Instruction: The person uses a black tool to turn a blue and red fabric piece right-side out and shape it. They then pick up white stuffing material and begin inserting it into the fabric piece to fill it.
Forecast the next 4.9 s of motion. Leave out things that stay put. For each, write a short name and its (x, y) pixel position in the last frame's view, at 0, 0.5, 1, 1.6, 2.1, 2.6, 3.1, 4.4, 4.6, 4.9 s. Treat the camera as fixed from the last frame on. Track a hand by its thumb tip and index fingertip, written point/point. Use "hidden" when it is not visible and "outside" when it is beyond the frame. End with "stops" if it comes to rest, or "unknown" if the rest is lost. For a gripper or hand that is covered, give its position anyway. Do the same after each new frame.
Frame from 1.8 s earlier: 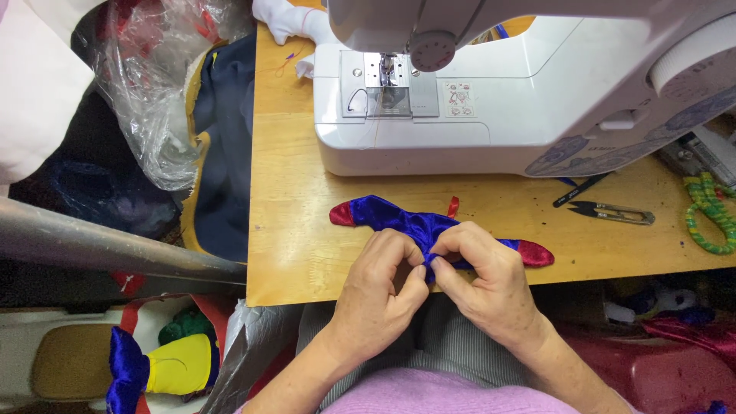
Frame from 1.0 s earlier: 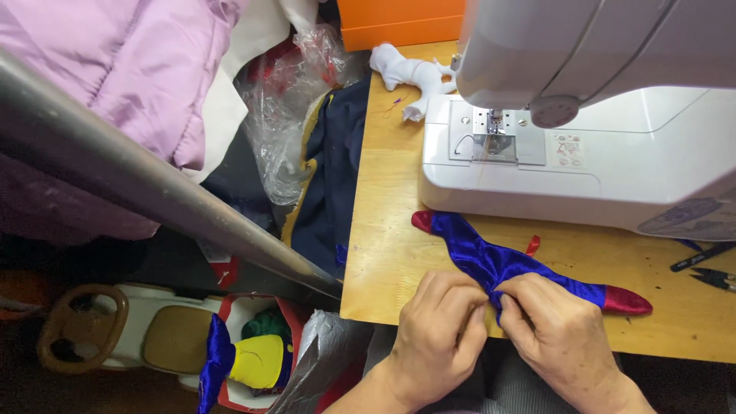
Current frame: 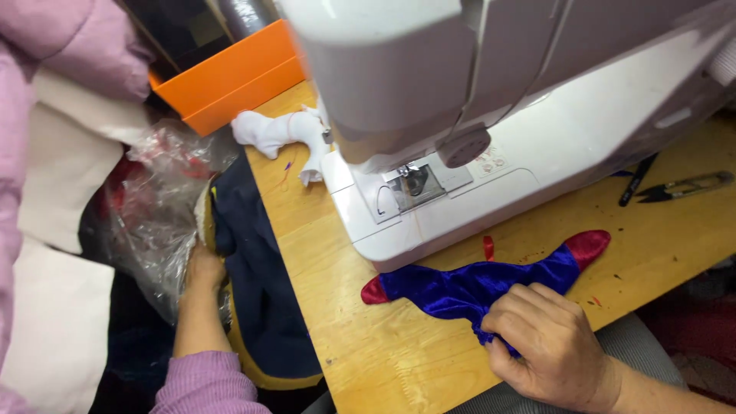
blue and red fabric piece: (481, 287) (483, 286) (478, 294) (476, 292) (477, 295) (497, 321) (616, 272) (626, 335) (653, 366) (707, 339)
large clump of white stuffing: hidden hidden hidden (204, 287) (181, 377) outside (581, 373) outside stops
small tuft of white stuffing: hidden hidden hidden hidden hidden hidden hidden (640, 247) (646, 255) (586, 268)
left hand: (222, 257)/(208, 240) (220, 274)/(222, 264) (232, 265)/(200, 248) (201, 295)/(179, 293) outside/(161, 413) outside (535, 344)/(522, 316) (674, 342)/(586, 239) (676, 299)/(649, 241) (588, 272)/(583, 256)
right hand: (491, 329)/(489, 330) (495, 323)/(495, 327) (495, 332)/(497, 339) (493, 331)/(493, 337) (501, 327)/(504, 332) (524, 358)/(527, 359) (527, 346)/(520, 326) (670, 315)/(666, 296) (669, 332)/(664, 322) outside

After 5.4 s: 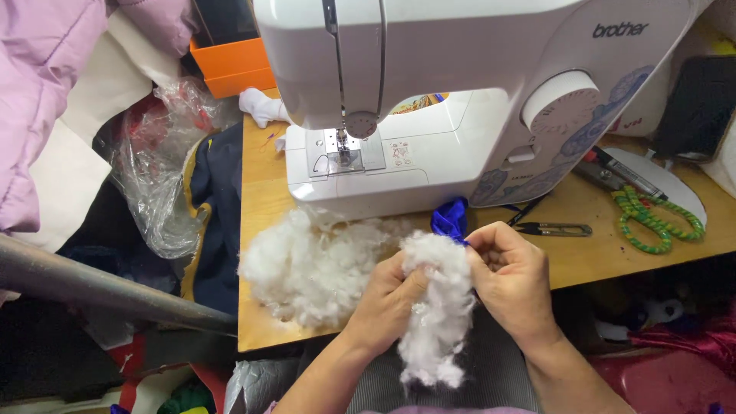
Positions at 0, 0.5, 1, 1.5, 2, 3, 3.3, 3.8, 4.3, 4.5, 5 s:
blue and red fabric piece: (450, 220) (457, 207) (454, 213) (460, 204) (451, 210) (447, 212) (452, 214) (452, 212) (448, 217) (448, 208) (461, 203)
small tuft of white stuffing: (436, 301) (446, 273) (430, 268) (440, 254) (435, 265) (428, 262) (429, 265) (447, 280) (440, 288) (439, 279) (438, 274)
left hand: (431, 267)/(443, 268) (438, 259)/(445, 255) (432, 252)/(421, 241) (425, 243)/(442, 224) (437, 240)/(425, 233) (422, 230)/(426, 218) (425, 232)/(416, 220) (446, 246)/(440, 229) (423, 232)/(416, 222) (424, 225)/(427, 225) (443, 237)/(440, 250)
right hand: (466, 250)/(467, 251) (457, 236)/(462, 233) (448, 250)/(443, 247) (457, 235)/(454, 231) (447, 241)/(446, 240) (438, 244)/(440, 243) (448, 241)/(448, 242) (453, 260)/(457, 250) (435, 260)/(442, 251) (445, 248)/(449, 244) (455, 238)/(454, 240)

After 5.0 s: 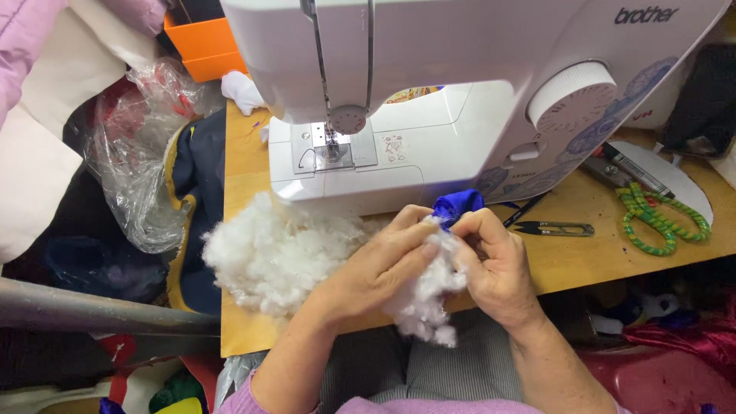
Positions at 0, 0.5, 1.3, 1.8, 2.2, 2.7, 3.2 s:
blue and red fabric piece: (458, 206) (449, 212) (450, 214) (445, 208) (455, 206) (440, 208) (441, 212)
small tuft of white stuffing: (430, 285) (421, 274) (417, 276) (422, 268) (430, 266) (425, 279) (423, 276)
left hand: (437, 245)/(434, 258) (418, 230)/(408, 228) (413, 239)/(404, 228) (429, 230)/(421, 238) (432, 236)/(441, 234) (434, 239)/(422, 220) (419, 244)/(428, 229)
right hand: (450, 242)/(449, 244) (437, 249)/(440, 251) (435, 249)/(438, 256) (442, 242)/(445, 249) (453, 241)/(455, 245) (451, 243)/(453, 247) (446, 243)/(448, 245)

